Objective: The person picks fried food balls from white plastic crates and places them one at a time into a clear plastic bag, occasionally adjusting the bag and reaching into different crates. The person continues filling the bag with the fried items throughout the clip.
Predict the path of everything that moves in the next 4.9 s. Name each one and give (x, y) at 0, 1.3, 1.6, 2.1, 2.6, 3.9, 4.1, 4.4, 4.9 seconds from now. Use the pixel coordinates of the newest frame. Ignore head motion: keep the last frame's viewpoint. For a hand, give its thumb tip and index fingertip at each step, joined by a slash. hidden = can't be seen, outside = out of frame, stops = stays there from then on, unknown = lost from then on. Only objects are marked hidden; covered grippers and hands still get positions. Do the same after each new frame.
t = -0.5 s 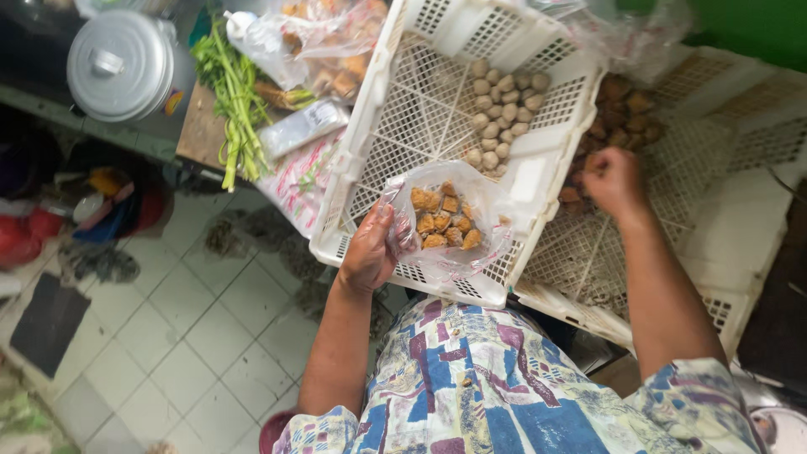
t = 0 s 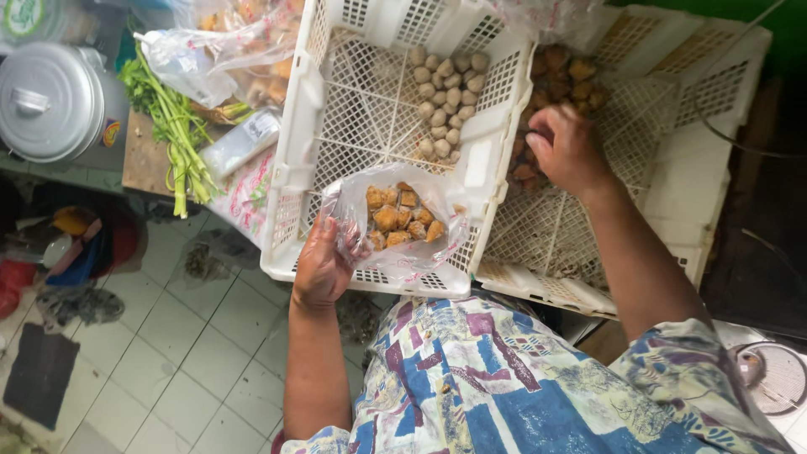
brown fried food ball: hidden hidden hidden hidden hidden (508, 197) (394, 217) (390, 217) (388, 218)
right hand: (525, 147)/(524, 132) (536, 218)/(543, 202) (478, 246)/(477, 217) (496, 209)/(506, 170) (492, 226)/(502, 205) (491, 199)/(489, 190) (459, 191)/(460, 169) (499, 173)/(492, 144) (501, 177)/(501, 180)

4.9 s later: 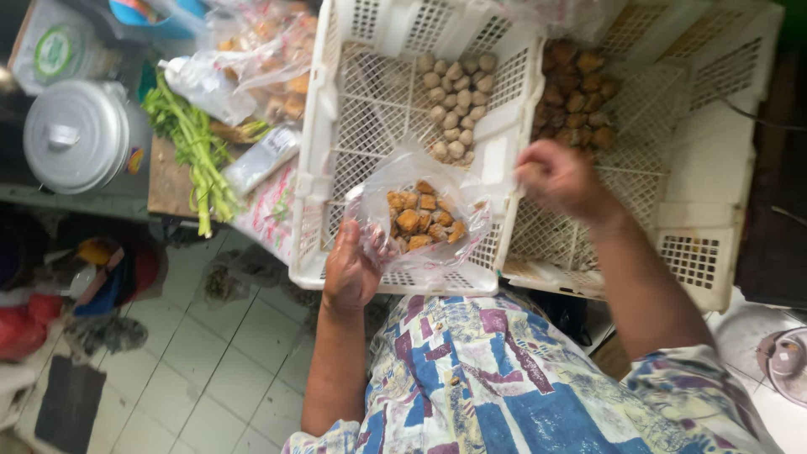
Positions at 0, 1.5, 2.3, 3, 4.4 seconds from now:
right hand: (519, 172)/(519, 175) (459, 186)/(457, 179) (508, 217)/(505, 195) (556, 181)/(558, 167) (514, 157)/(512, 138)

